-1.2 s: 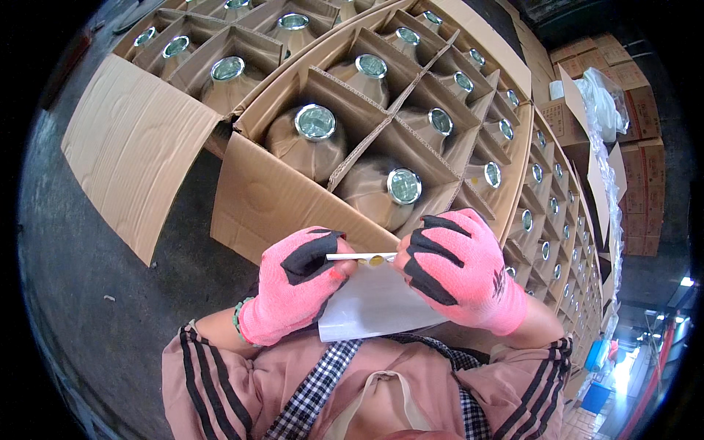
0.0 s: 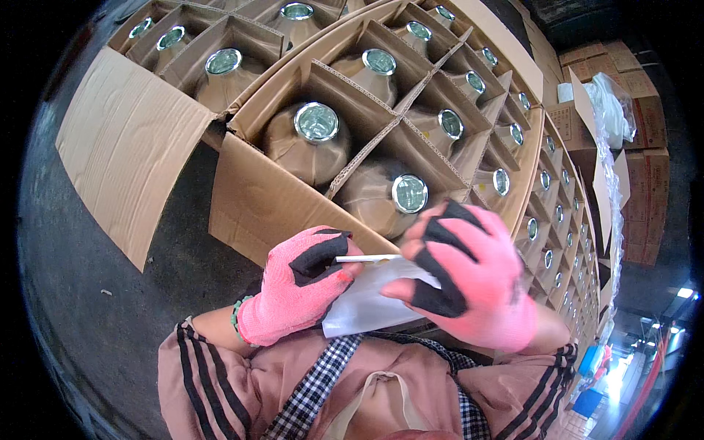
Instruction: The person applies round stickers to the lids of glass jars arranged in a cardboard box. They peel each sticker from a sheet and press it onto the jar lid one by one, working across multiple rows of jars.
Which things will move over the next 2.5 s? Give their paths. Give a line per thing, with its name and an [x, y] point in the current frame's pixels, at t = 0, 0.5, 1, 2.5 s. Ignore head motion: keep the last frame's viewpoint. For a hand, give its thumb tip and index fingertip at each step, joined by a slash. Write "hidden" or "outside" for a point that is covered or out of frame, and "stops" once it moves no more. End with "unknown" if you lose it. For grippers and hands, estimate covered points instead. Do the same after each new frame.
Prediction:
white sticker sheet: [372, 297] [374, 296] [372, 295] [368, 312]
round gold sticker: hidden [388, 259] hidden [373, 214]
left hand: [353, 272]/[353, 260] [362, 269]/[354, 258] [358, 274]/[354, 257] [362, 286]/[354, 278]
right hand: [405, 287]/[421, 252] [400, 271]/[407, 257] [429, 262]/[430, 255] [397, 288]/[399, 276]

